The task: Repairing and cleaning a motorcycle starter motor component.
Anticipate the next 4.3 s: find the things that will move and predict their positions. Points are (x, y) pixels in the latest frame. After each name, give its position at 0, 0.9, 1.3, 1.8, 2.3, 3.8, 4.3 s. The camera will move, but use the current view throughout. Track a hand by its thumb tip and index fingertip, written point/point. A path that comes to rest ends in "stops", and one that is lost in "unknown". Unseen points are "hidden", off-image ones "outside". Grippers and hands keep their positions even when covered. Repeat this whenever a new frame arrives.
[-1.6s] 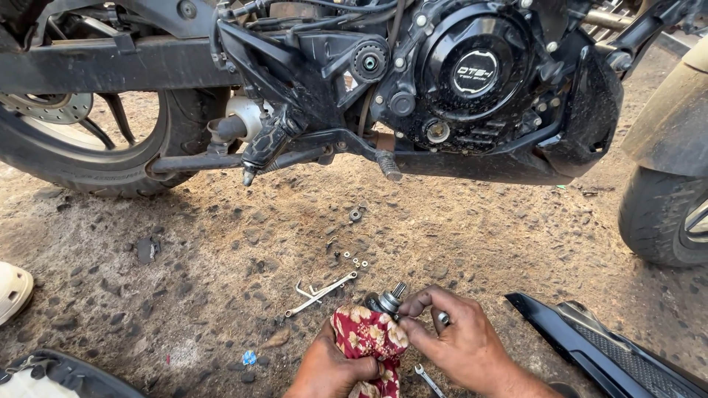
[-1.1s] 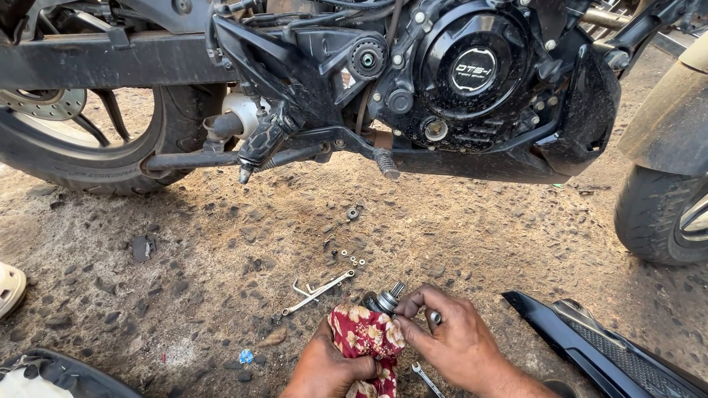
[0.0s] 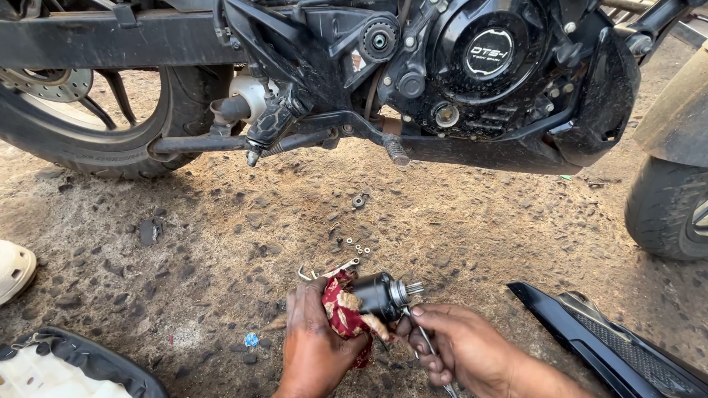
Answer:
black cylindrical starter motor body: (367, 295) (376, 301) (375, 303) (366, 305) (368, 303) (360, 289) (351, 285)
black and silver motor end cap: (395, 294) (404, 300) (400, 303) (386, 301) (389, 301) (349, 270) (337, 262)
red floral rag: (346, 311) (351, 311) (352, 313) (350, 322) (355, 322) (370, 321) (379, 328)
silver combination wrench: (429, 346) (433, 344) (424, 349) (413, 355) hidden hidden hidden
left hand: (362, 336)/(326, 274) (364, 335)/(330, 274) (363, 345)/(328, 279) (361, 344)/(321, 287) (367, 347)/(319, 283) (354, 317)/(375, 288) (368, 336)/(377, 281)
right hand: (416, 312)/(405, 334) (428, 312)/(419, 327) (416, 318)/(415, 334) (403, 318)/(399, 335) (404, 320)/(414, 338) (375, 349)/(387, 296) (401, 309)/(395, 289)

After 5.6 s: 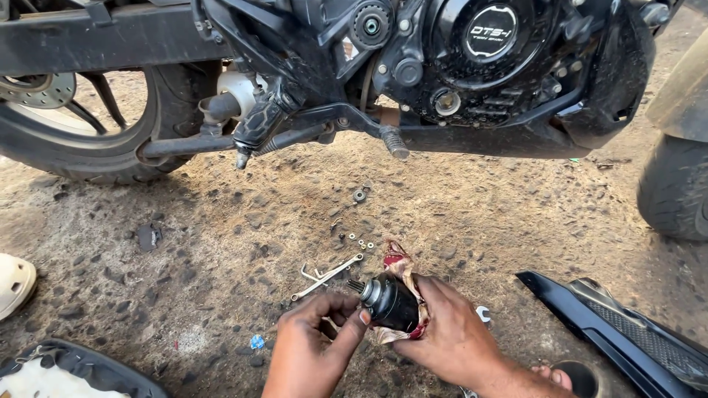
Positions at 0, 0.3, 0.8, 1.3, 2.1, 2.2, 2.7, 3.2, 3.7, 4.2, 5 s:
black and silver motor end cap: (375, 294) (375, 295) (370, 300) (367, 302) stops
left hand: (368, 316)/(359, 307) (366, 324)/(362, 315) (358, 319)/(355, 319) (351, 314)/(359, 338) (355, 319)/(360, 336) (353, 322)/(361, 337) (353, 321)/(365, 342) (353, 318)/(360, 337) (357, 321)/(359, 344) (353, 317)/(359, 340) (357, 318)/(360, 338)
right hand: (396, 348)/(417, 274) (399, 344)/(417, 273) (404, 345)/(411, 273) (403, 342)/(407, 276) stops

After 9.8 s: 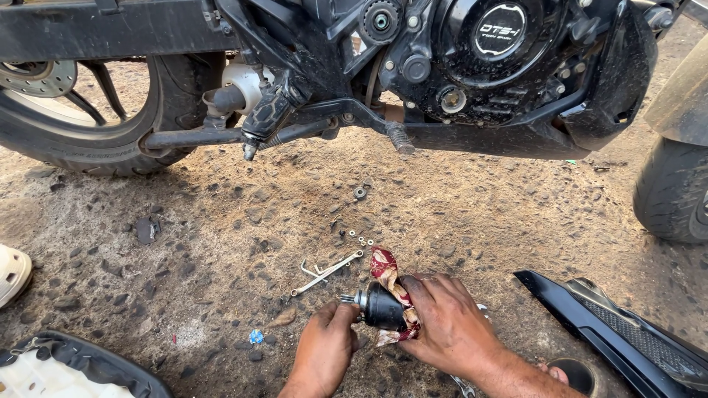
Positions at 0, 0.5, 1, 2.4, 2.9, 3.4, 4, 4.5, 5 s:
black cylindrical starter motor body: (388, 308) (389, 308) (398, 301) (383, 309) (403, 339) (375, 323) (368, 305) (380, 310) (394, 315)
black and silver motor end cap: (364, 301) (365, 301) (373, 294) (384, 283) (425, 328) (464, 277) hidden hidden hidden
red floral rag: (393, 283) (393, 283) (406, 283) (395, 335) (399, 352) (365, 336) (385, 342) stops
long thin bolt: (358, 321) (357, 314) (356, 308) hidden (387, 300) hidden hidden hidden hidden
left hand: (350, 306)/(358, 324) (358, 310)/(359, 329) (332, 296)/(339, 313) (407, 352)/(396, 306) (399, 394)/(395, 313) (363, 372)/(356, 297) (388, 347)/(368, 272) (397, 355)/(375, 268) (396, 357)/(383, 291)
right hand: (404, 347)/(403, 274) (404, 349)/(404, 277) (413, 334)/(411, 276) (437, 273)/(429, 241) (420, 354)/(409, 301) (448, 300)/(438, 258) (423, 265)/(430, 230) (421, 298)/(409, 261) (434, 282)/(407, 250)

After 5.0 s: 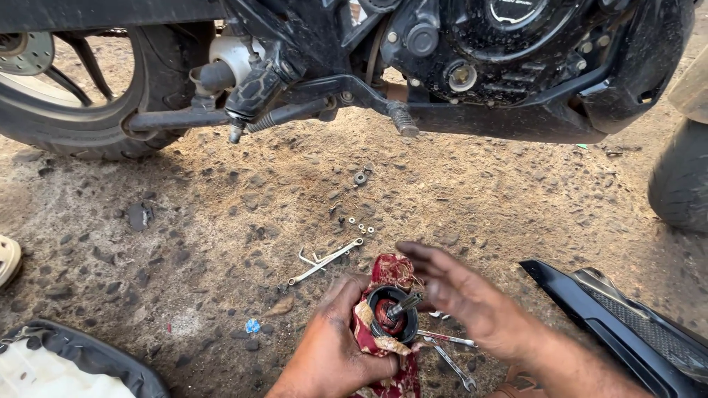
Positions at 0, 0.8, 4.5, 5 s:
black cylindrical starter motor body: (392, 316) (397, 325) (396, 371) (416, 366)
red floral rag: (384, 345) (387, 348) (431, 340) (424, 311)
left hand: (393, 362)/(380, 290) (416, 366)/(395, 298) (430, 371)/(422, 301) (428, 370)/(412, 290)
right hand: (435, 284)/(407, 246) (410, 294)/(394, 263) unknown

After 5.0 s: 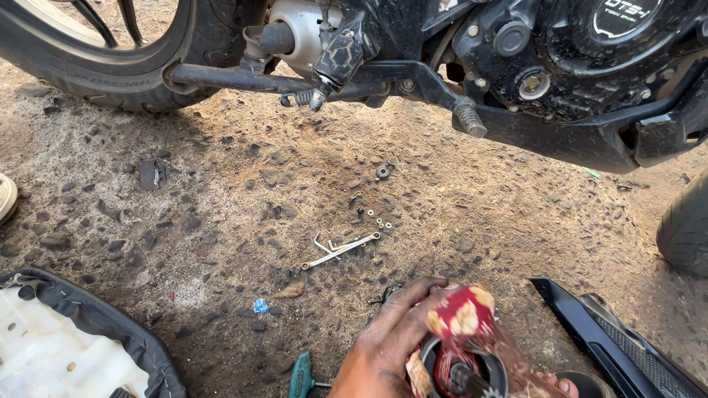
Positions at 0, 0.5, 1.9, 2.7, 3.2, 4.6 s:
black cylindrical starter motor body: (462, 370) (455, 354) hidden (409, 350) (409, 350) (364, 325)
red floral rag: (465, 317) (446, 294) (393, 346) (403, 254) (493, 276) (389, 347)
left hand: (468, 375)/(452, 296) (461, 366)/(434, 286) (383, 285)/(355, 299) (360, 255)/(366, 229) (451, 283)/(439, 239) (365, 377)/(336, 356)

